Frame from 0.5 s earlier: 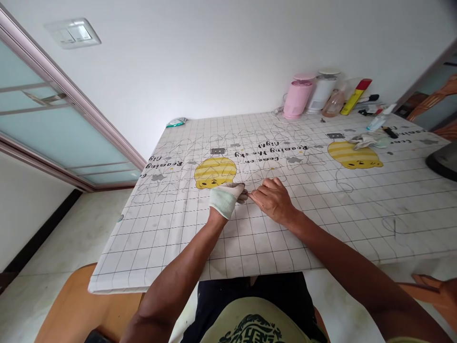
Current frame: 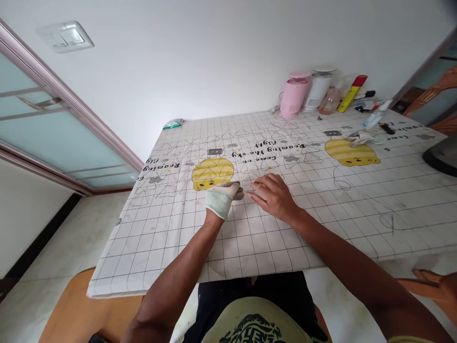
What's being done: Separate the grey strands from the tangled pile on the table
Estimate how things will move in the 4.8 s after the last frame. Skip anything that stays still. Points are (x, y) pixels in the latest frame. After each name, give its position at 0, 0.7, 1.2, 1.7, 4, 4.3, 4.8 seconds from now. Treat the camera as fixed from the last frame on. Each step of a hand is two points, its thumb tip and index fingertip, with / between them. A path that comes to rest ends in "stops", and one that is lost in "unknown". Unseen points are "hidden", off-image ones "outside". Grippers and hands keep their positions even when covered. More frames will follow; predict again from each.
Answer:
thin grey strand: (246, 191) (248, 191) (248, 179) (250, 182) (252, 182) (259, 179) (251, 185)
left hand: (240, 183)/(237, 188) (240, 183)/(241, 183) (240, 183)/(230, 189) (237, 176)/(237, 178) unknown
right hand: (252, 191)/(254, 191) (252, 192)/(253, 195) (255, 186)/(254, 177) (263, 173)/(257, 181) (257, 187)/(258, 195) (263, 179)/(266, 189) (254, 186)/(251, 185)

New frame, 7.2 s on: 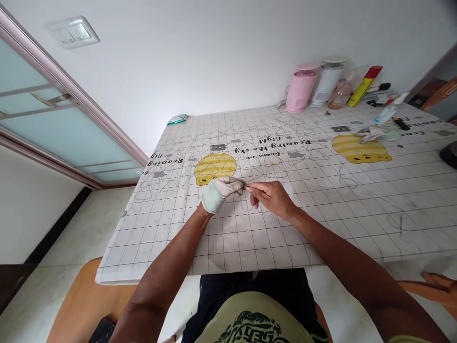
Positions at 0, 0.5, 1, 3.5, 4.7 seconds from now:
thin grey strand: (348, 180) (348, 180) (348, 180) (356, 176) (258, 201)
left hand: (241, 183)/(244, 185) (250, 184)/(252, 190) (246, 184)/(250, 190) (237, 181)/(237, 187) (254, 194)/(259, 192)
right hand: (249, 189)/(245, 197) (257, 183)/(247, 179) (257, 182)/(252, 177) (355, 180)/(350, 181) (264, 202)/(267, 204)

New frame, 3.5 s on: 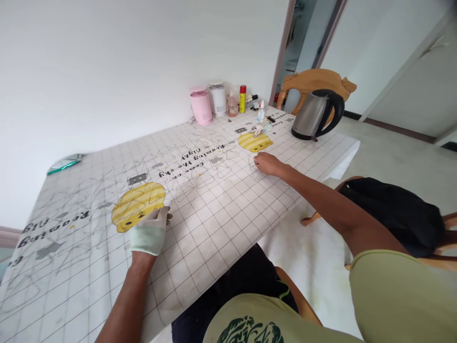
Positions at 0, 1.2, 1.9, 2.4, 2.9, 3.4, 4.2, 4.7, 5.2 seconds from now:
thin grey strand: (253, 164) (171, 223) (164, 218) (154, 217) (157, 219) (156, 213) (157, 224) (166, 215) (167, 213)
left hand: (166, 208)/(171, 212) (186, 213)/(192, 208) (188, 214)/(190, 218) (180, 209)/(185, 208) (178, 208)/(181, 207) (179, 207)/(184, 208) (177, 214)/(183, 215) (186, 216)/(190, 221) (175, 207)/(187, 211)
right hand: (259, 165)/(257, 167) (196, 216)/(200, 216) (189, 202)/(185, 206) (192, 197)/(185, 199) (187, 207)/(186, 209) (190, 202)/(185, 203) (181, 206)/(188, 216) (187, 200)/(195, 212) (191, 196)/(198, 208)

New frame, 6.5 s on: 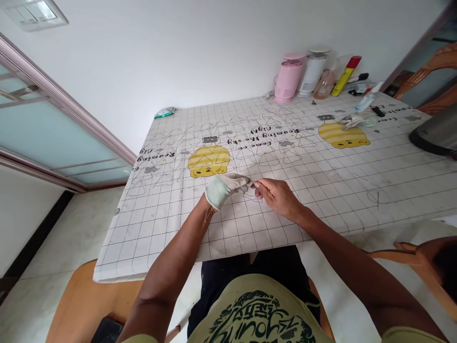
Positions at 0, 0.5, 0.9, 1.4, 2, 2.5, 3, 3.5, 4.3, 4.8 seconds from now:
thin grey strand: (252, 182) (253, 180) (251, 178) (254, 180) (263, 183) (278, 172) (292, 167) (277, 172) (270, 181) (269, 185)
left hand: (253, 180)/(249, 182) (249, 182)/(250, 186) (250, 180)/(251, 184) (253, 181)/(251, 187) (262, 188)/(256, 193) (251, 162)/(255, 180) (272, 175)/(274, 171) (270, 177)/(275, 177) (263, 176)/(262, 172) (260, 175)/(265, 178)
right hand: (257, 185)/(257, 194) (255, 182)/(263, 195) (252, 180)/(257, 191) (257, 181)/(260, 192) (265, 182)/(269, 195) (281, 175)/(279, 186) (297, 166)/(292, 179) (284, 173)/(278, 171) (278, 186)/(275, 188) (276, 192)/(272, 192)

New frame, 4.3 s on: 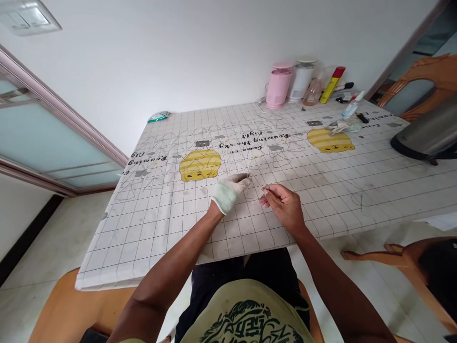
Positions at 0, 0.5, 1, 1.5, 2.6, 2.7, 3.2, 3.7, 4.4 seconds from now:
thin grey strand: (257, 185) (256, 189) (259, 191) (260, 194) (263, 190) stops
left hand: (250, 180)/(251, 176) (247, 179)/(252, 182) (252, 180)/(256, 184) (254, 181)/(259, 184) (253, 188)/(259, 186) (253, 186)/(258, 184) (256, 191)/(258, 192) (251, 189)/(255, 189) (257, 183)/(262, 195)

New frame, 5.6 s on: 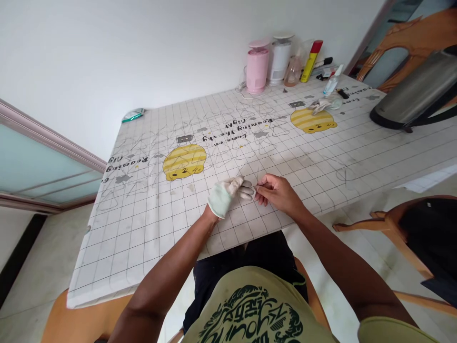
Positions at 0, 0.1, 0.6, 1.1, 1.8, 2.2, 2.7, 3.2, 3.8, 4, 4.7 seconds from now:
thin grey strand: (253, 186) (253, 186) (249, 183) (254, 187) (255, 184) (250, 182) (240, 191) (247, 188) (252, 187) (252, 188) (286, 164)
left hand: (245, 175)/(249, 186) (243, 174)/(248, 185) (236, 168)/(246, 184) (241, 178)/(248, 197) (242, 174)/(245, 173) (239, 170)/(245, 175) (237, 173)/(242, 179) (244, 177)/(244, 175) (242, 183)/(248, 185) (243, 183)/(249, 185) (240, 179)/(244, 182)
right hand: (253, 187)/(259, 190) (255, 184)/(259, 189) (254, 183)/(254, 184) (260, 188)/(260, 189) (262, 189)/(262, 191) (255, 186)/(255, 188) (244, 191)/(245, 199) (251, 188)/(250, 195) (258, 186)/(254, 191) (259, 185)/(256, 192) (288, 159)/(288, 166)

